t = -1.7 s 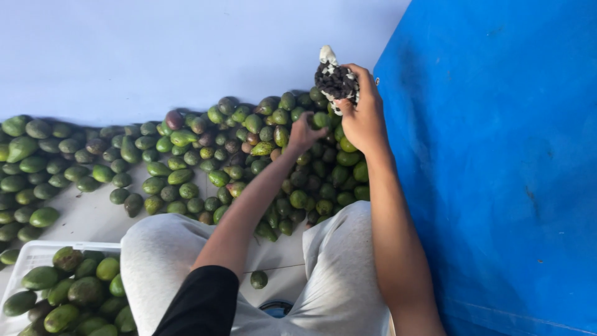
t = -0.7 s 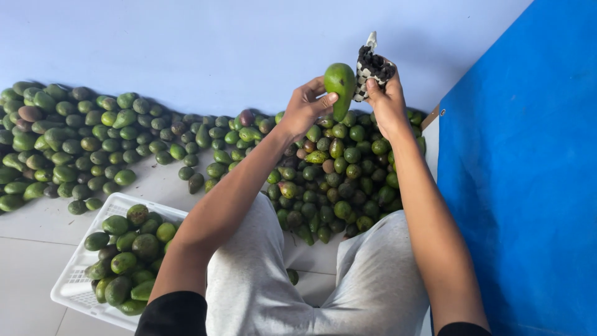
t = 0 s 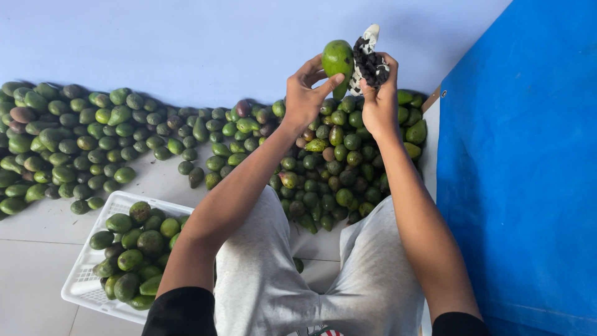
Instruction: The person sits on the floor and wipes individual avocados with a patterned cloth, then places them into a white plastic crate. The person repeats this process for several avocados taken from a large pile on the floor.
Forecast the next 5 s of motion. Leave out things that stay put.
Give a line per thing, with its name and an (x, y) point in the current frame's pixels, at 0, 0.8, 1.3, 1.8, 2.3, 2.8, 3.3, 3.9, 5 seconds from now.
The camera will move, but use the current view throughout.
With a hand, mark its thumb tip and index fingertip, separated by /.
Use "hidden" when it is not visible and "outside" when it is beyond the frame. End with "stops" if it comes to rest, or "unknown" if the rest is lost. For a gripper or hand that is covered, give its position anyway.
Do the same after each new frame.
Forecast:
black-and-white checkered cloth: (369, 63) (350, 71) (349, 72) (354, 70) (366, 67) (357, 74) (360, 80) (363, 78) (333, 87)
pear-shaped green avocado: (338, 63) (323, 61) (321, 63) (325, 64) (333, 81) (319, 61) (316, 65) (338, 89) hidden
left hand: (342, 77)/(331, 53) (333, 72)/(313, 63) (330, 75)/(310, 65) (333, 78)/(319, 62) (329, 92)/(334, 78) (322, 72)/(312, 54) (327, 76)/(302, 67) (343, 106)/(330, 77) (335, 104)/(328, 82)
right hand: (364, 78)/(374, 58) (349, 84)/(357, 65) (347, 84)/(355, 64) (354, 86)/(360, 60) (358, 81)/(365, 60) (349, 89)/(357, 68) (355, 87)/(361, 81) (362, 89)/(362, 83) (367, 103)/(339, 77)

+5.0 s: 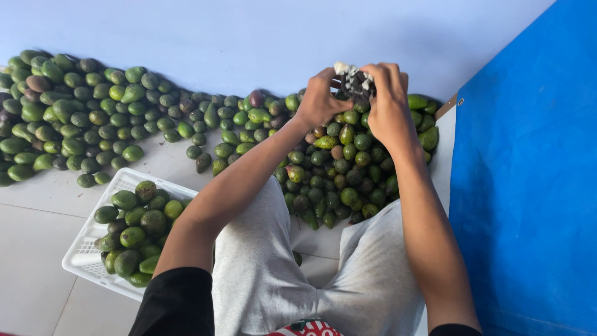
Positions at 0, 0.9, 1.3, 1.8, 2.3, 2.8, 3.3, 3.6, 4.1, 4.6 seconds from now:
black-and-white checkered cloth: (355, 82) (397, 69) (388, 68) (384, 71) (370, 73) (383, 78) (381, 81) (378, 79) (380, 93) (365, 83)
pear-shaped green avocado: hidden (365, 77) (356, 71) (355, 64) (348, 56) (340, 54) (346, 60) (354, 64) (358, 108) (349, 93)
left hand: (353, 100)/(348, 78) (353, 85)/(356, 63) (357, 84)/(352, 60) (360, 79)/(345, 59) (353, 72)/(334, 57) (343, 63)/(327, 58) (357, 75)/(331, 66) (361, 80)/(339, 63) (350, 120)/(354, 95) (355, 102)/(350, 77)
right hand: (388, 102)/(363, 73) (388, 79)/(398, 60) (380, 79)/(393, 61) (375, 80)/(391, 64) (365, 84)/(378, 66) (379, 79)/(381, 75) (373, 88)/(384, 79) (369, 87)/(376, 81) (380, 95)/(382, 82) (389, 101)/(368, 74)

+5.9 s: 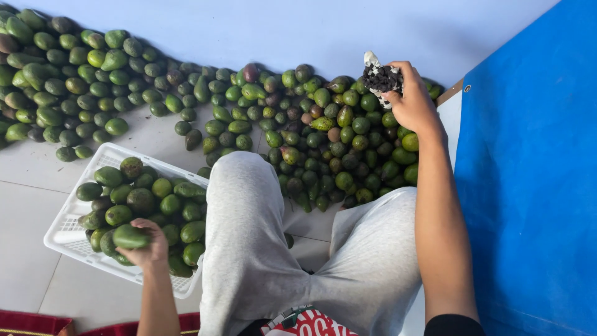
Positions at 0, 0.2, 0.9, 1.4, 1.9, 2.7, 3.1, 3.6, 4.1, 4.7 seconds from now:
black-and-white checkered cloth: (382, 78) (384, 81) (388, 82) (379, 97) (366, 100) (396, 64) (409, 53) (407, 51) (411, 46) (390, 52)
pear-shaped green avocado: (132, 237) (72, 236) (78, 240) stops
oval green avocado: (322, 97) (322, 97) (322, 97) (322, 97) (330, 92) outside (383, 53) (382, 51) (381, 51) (368, 34)
left hand: (113, 238)/(129, 227) (64, 249)/(91, 223) (272, 72)/(276, 85) (333, 94)/(320, 95) (335, 100)/(316, 94) (362, 10)/outside (374, 74)/(372, 41) (373, 70)/(370, 40) (375, 71)/(367, 40) (374, 51)/(348, 32)
right hand: (385, 92)/(387, 68) (387, 95)/(390, 70) (388, 98)/(394, 71) (377, 109)/(387, 88) (368, 110)/(372, 92) (389, 76)/(405, 57) (407, 60)/(411, 45) (404, 59)/(407, 47) (405, 57)/(410, 41) (384, 62)/(400, 38)

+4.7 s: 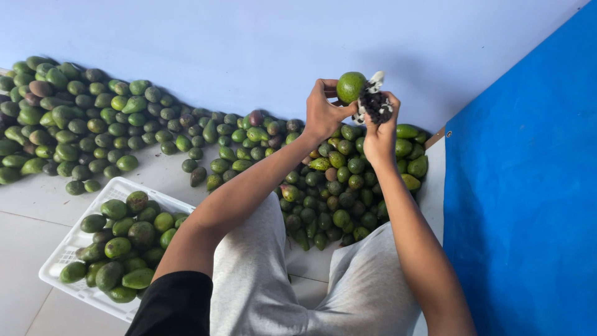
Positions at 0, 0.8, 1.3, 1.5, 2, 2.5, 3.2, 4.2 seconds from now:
black-and-white checkered cloth: (374, 102) (389, 97) (393, 97) (375, 102) (380, 101) (378, 104) (358, 113) (374, 104)
oval green avocado: (352, 88) (358, 94) (363, 98) (352, 84) (351, 87) (352, 91) (348, 116) (350, 98)
left hand: (360, 101)/(339, 86) (365, 108)/(340, 90) (363, 118)/(357, 91) (358, 99)/(343, 79) (359, 102)/(339, 85) (360, 108)/(339, 85) (350, 128)/(346, 105) (357, 111)/(341, 93)
right hand: (370, 109)/(381, 91) (384, 106)/(395, 90) (388, 104)/(390, 90) (376, 112)/(379, 100) (377, 110)/(386, 98) (378, 116)/(381, 109) (371, 125)/(363, 103) (373, 115)/(382, 97)

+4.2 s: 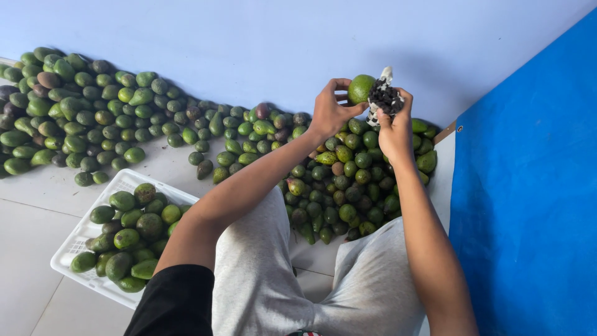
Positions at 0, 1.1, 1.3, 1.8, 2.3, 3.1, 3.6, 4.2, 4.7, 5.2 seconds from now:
black-and-white checkered cloth: (384, 97) (395, 94) (405, 89) (401, 90) (396, 91) (397, 90) (404, 94) (390, 99) (378, 103) (380, 106)
oval green avocado: (362, 90) (366, 95) (374, 102) (371, 94) (366, 88) (367, 90) (376, 112) (365, 84) stops
left hand: (368, 104)/(350, 85) (369, 105)/(361, 86) (376, 117)/(365, 94) (374, 108)/(359, 88) (371, 102)/(354, 84) (371, 105)/(352, 86) (370, 122)/(370, 102) (363, 99)/(354, 78) (364, 94)/(345, 82) (367, 94)/(349, 82)
right hand: (384, 108)/(393, 90) (394, 102)/(401, 89) (403, 100)/(410, 86) (396, 100)/(410, 84) (388, 101)/(405, 86) (392, 99)/(403, 85) (398, 104)/(396, 92) (390, 106)/(392, 90) (374, 107)/(381, 100) (385, 103)/(383, 101)

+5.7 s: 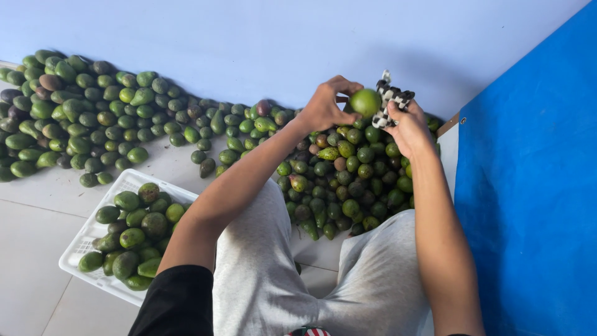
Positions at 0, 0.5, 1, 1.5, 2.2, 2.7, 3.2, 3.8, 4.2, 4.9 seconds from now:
black-and-white checkered cloth: (392, 102) (379, 101) (365, 99) (406, 86) (401, 85) (390, 86) (396, 87) (392, 96) (369, 104) (395, 110)
oval green avocado: (366, 104) (360, 103) (364, 88) (375, 86) (371, 86) (365, 79) (367, 74) (368, 99) (364, 119) (210, 151)
left hand: (362, 117)/(361, 89) (362, 119)/(361, 91) (365, 105)/(356, 76) (363, 84)/(361, 75) (370, 97)/(365, 76) (368, 90)/(359, 71) (371, 85)/(355, 71) (367, 111)/(361, 88) (358, 131)/(357, 110) (220, 156)/(199, 152)
right hand: (388, 99)/(391, 94) (382, 114)/(386, 92) (376, 113)/(376, 89) (403, 93)/(408, 80) (396, 93)/(404, 79) (387, 96)/(397, 80) (393, 93)/(407, 82) (393, 99)/(392, 91) (380, 115)/(372, 94) (398, 122)/(400, 100)

